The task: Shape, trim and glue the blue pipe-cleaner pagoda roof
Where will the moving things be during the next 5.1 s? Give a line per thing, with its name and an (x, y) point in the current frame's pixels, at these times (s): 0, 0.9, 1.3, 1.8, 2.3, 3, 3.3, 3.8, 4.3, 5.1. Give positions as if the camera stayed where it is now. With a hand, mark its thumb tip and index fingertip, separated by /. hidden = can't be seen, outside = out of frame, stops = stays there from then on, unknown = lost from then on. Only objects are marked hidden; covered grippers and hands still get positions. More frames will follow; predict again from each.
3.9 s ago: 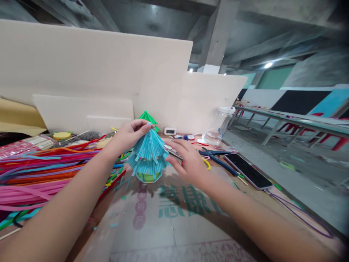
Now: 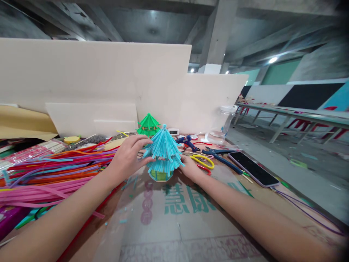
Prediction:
blue pipe-cleaner pagoda: (162, 154) (165, 155) (164, 155) (165, 155) (161, 155) (162, 159) (160, 161) (158, 161) (157, 159) (165, 161)
left hand: (152, 157)/(151, 143) (155, 158)/(157, 151) (154, 157)/(156, 145) (157, 161)/(157, 142) (149, 157)/(152, 140) (158, 167)/(158, 145) (155, 163)/(159, 154) (156, 166)/(158, 162) (154, 163)/(159, 158) (156, 162)/(161, 151)
right hand: (171, 162)/(169, 163) (172, 159)/(172, 152) (176, 160)/(172, 156) (184, 146)/(177, 142) (181, 151)/(174, 146) (179, 154)/(172, 142) (178, 157)/(169, 142) (177, 157)/(168, 143) (174, 163)/(167, 142) (180, 158)/(174, 139)

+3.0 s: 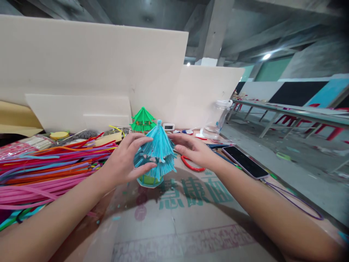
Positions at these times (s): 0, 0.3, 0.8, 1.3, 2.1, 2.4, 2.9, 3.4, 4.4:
blue pipe-cleaner pagoda: (156, 154) (154, 156) (152, 157) (151, 154) (160, 156) (158, 158) (159, 158) (157, 160) (176, 149)
left hand: (152, 163)/(152, 140) (149, 158)/(153, 149) (150, 162)/(152, 157) (148, 159)/(153, 153) (151, 157)/(156, 146) (148, 161)/(153, 154) (151, 165)/(149, 142) (155, 160)/(152, 132) (168, 150)/(171, 157)
right hand: (175, 149)/(167, 136) (173, 151)/(164, 137) (172, 152)/(163, 138) (169, 158)/(162, 137) (175, 153)/(170, 133) (173, 154)/(166, 139) (174, 155)/(166, 138) (180, 134)/(176, 129) (186, 134)/(183, 126)

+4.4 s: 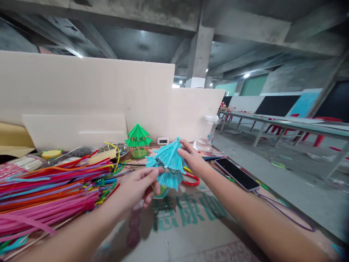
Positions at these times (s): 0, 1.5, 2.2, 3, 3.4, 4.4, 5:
blue pipe-cleaner pagoda: (168, 165) (167, 169) (169, 168) (170, 168) (169, 171) (148, 171) (154, 177)
left hand: (160, 167)/(164, 173) (153, 170)/(151, 178) (135, 259)/outside (159, 236)/(163, 244) (152, 167)/(155, 165) (147, 142)/(149, 142) (146, 140)/(148, 141)
right hand: (177, 150)/(174, 142) (179, 147)/(171, 145) (177, 146)/(170, 146) (177, 146)/(170, 146) (178, 149)/(166, 144) (173, 154)/(173, 157) (167, 163)/(165, 165)

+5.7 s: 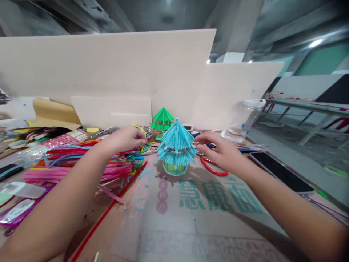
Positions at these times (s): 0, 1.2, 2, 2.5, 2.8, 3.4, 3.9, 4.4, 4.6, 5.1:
blue pipe-cleaner pagoda: (177, 148) (177, 148) (177, 148) (177, 148) (180, 147) (180, 148) (183, 147) (181, 153) stops
short blue pipe-cleaner piece: hidden (151, 157) (200, 139) (198, 147) (193, 150) (192, 149) (192, 150) (193, 149) hidden hidden
left hand: (147, 145)/(147, 148) (143, 156)/(146, 155) (198, 134)/(199, 137) (174, 116)/(179, 116) (184, 125)/(178, 121) (189, 127)/(183, 126) (188, 127)/(188, 119) (192, 145)/(191, 147) (193, 143)/(191, 147) (192, 137)/(189, 142)
right hand: (197, 147)/(194, 143) (211, 138)/(206, 137) (203, 142)/(198, 144) (200, 150)/(202, 159) (195, 153)/(198, 159) (192, 152)/(194, 159) (192, 151)/(194, 158) (193, 150)/(192, 158) (207, 144)/(211, 152) (208, 133)/(208, 143)

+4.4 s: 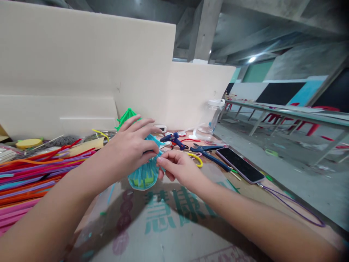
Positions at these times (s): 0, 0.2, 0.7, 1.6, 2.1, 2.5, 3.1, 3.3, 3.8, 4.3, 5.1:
blue pipe-cleaner pagoda: (145, 163) (145, 163) (141, 162) (138, 158) stops
dark blue hot glue gun: (171, 139) (171, 139) (171, 139) (172, 136) (192, 133) (188, 154) stops
left hand: (156, 152)/(156, 154) (156, 150)/(155, 154) (153, 143)/(152, 149) (143, 133)/(146, 135) stops
right hand: (156, 158)/(158, 167) (174, 147)/(180, 156) (174, 136)/(176, 146) (173, 142)/(174, 140) (185, 142)/(183, 143) (182, 166)/(185, 162) (179, 165)/(185, 163) (179, 166)/(186, 163) stops

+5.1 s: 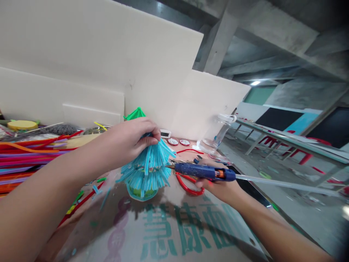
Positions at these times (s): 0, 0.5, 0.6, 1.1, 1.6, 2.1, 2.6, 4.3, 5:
dark blue hot glue gun: (202, 172) (203, 171) (201, 171) (202, 172) (202, 173) (204, 173) (202, 174) (178, 146) (178, 157)
right hand: (191, 183)/(201, 179) (191, 182)/(200, 179) (190, 183)/(200, 180) (191, 183)/(200, 180) (191, 182)/(201, 180) (192, 184)/(200, 179) (192, 185)/(198, 180) (184, 152)/(184, 151) (190, 153)/(183, 146)

